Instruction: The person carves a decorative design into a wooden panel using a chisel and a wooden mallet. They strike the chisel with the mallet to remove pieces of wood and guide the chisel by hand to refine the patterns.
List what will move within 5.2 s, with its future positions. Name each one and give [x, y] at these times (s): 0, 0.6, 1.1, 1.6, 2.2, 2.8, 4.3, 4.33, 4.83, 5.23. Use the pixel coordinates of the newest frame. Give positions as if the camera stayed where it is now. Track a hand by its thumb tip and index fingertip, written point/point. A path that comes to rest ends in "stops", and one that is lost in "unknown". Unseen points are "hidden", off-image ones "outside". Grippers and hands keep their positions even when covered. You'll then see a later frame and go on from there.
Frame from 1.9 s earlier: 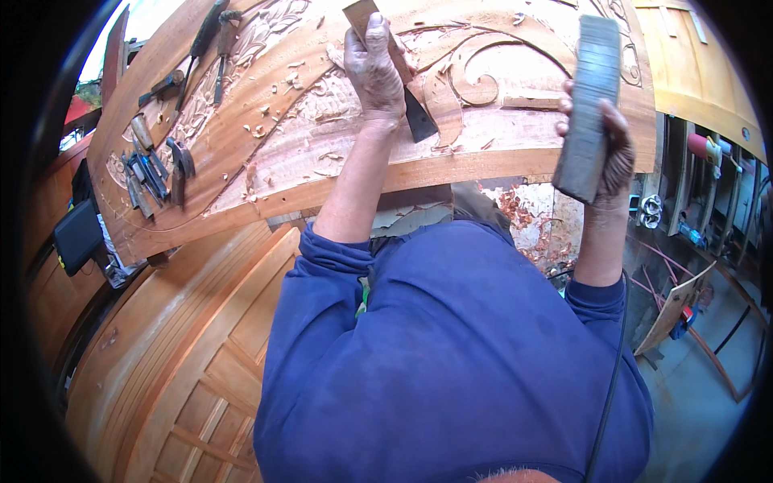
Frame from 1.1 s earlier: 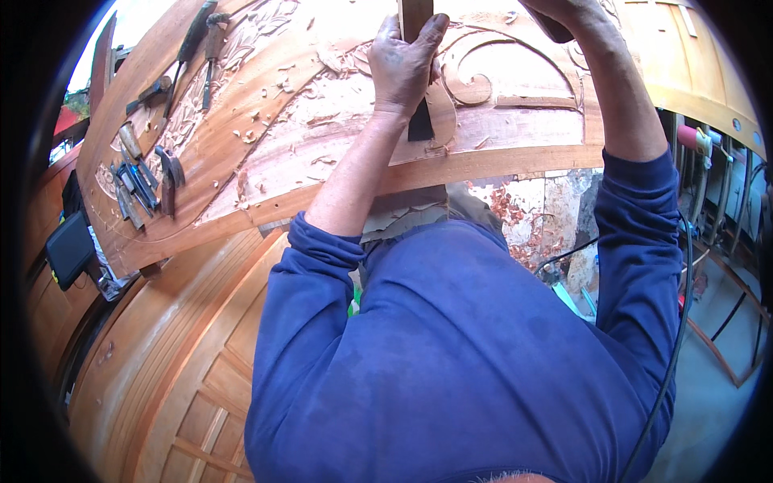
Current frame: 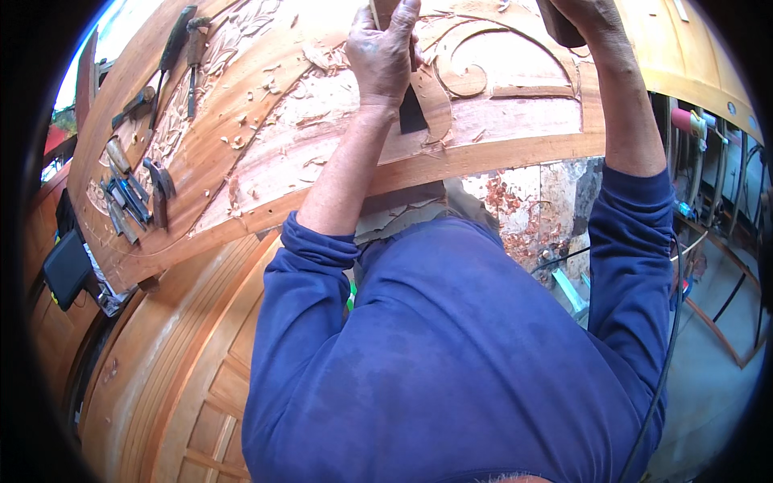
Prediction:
wide flat chisel with wooden handle: [401, 56] [413, 56] [430, 58] [393, 75] [409, 63] [406, 70] [402, 73] [402, 72] [398, 78] [404, 78]
dark wooden block mallet: [558, 17] outside [566, 33] [503, 8] [538, 28] [540, 13] [527, 10] [534, 14] [466, 3] [491, 5]
left hand: outside/[406, 6] [447, 9]/[436, 13] [467, 19]/[452, 27] [406, 14]/[416, 29] [432, 15]/[422, 20] [426, 16]/[418, 30] [419, 20]/[412, 28] [419, 20]/[413, 28] [421, 24]/[416, 33] [410, 33]/[418, 45]
right hand: outside outside outside [486, 17]/outside outside outside outside outside outside [468, 26]/outside

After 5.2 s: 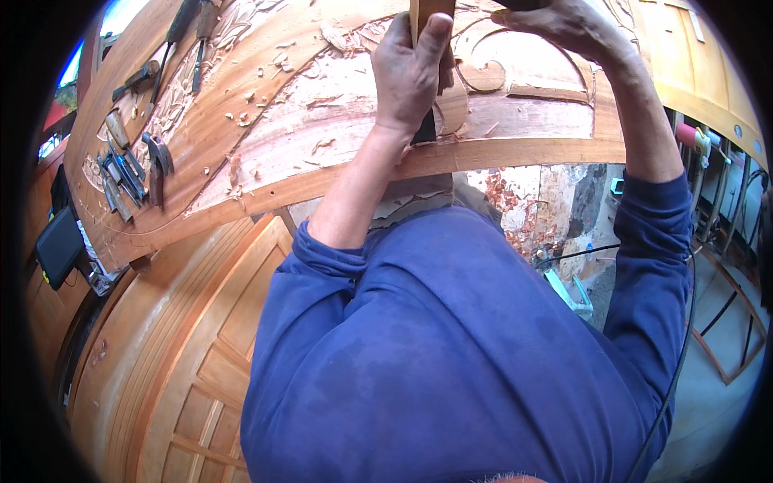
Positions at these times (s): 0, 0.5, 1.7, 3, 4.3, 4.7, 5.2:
wide flat chisel with wooden handle: [429, 66] [409, 55] [398, 60] [403, 61] [402, 66] [416, 67] [361, 126]
dark wooden block mallet: [522, 5] [567, 46] [501, 3] [535, 12] [540, 22] [562, 27] [605, 52]
left hand: [442, 22]/[445, 35] outside/[416, 15] [423, 1]/[423, 15] [422, 7]/[423, 18] [396, 3]/[409, 27] [426, 16]/[428, 38] [394, 118]/[386, 85]
right hand: [497, 23]/outside [530, 10]/outside outside outside outside outside [585, 72]/[600, 31]

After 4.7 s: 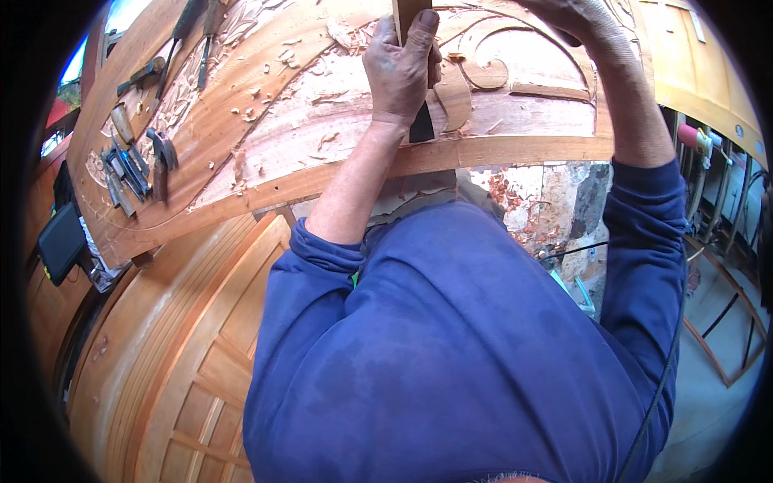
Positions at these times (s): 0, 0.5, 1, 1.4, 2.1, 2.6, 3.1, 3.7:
wide flat chisel with wooden handle: [418, 65] [364, 123] [412, 217] [454, 179] [424, 184] [421, 171] [424, 159] [424, 150]
dark wooden block mallet: [560, 24] [603, 49] [595, 82] [601, 96] stops
left hand: [427, 15]/[429, 37] [396, 114]/[388, 83] [454, 225]/[416, 188] [509, 216]/[514, 187] [461, 210]/[453, 194] [456, 163]/[447, 161] [460, 158]/[449, 158] [457, 143]/[460, 143]
right hand: outside [584, 69]/[598, 28] [571, 117]/[594, 77] [494, 208]/[485, 176] [443, 206]/[430, 194] [438, 183]/[420, 180] [445, 171]/[427, 169] [442, 158]/[425, 149]

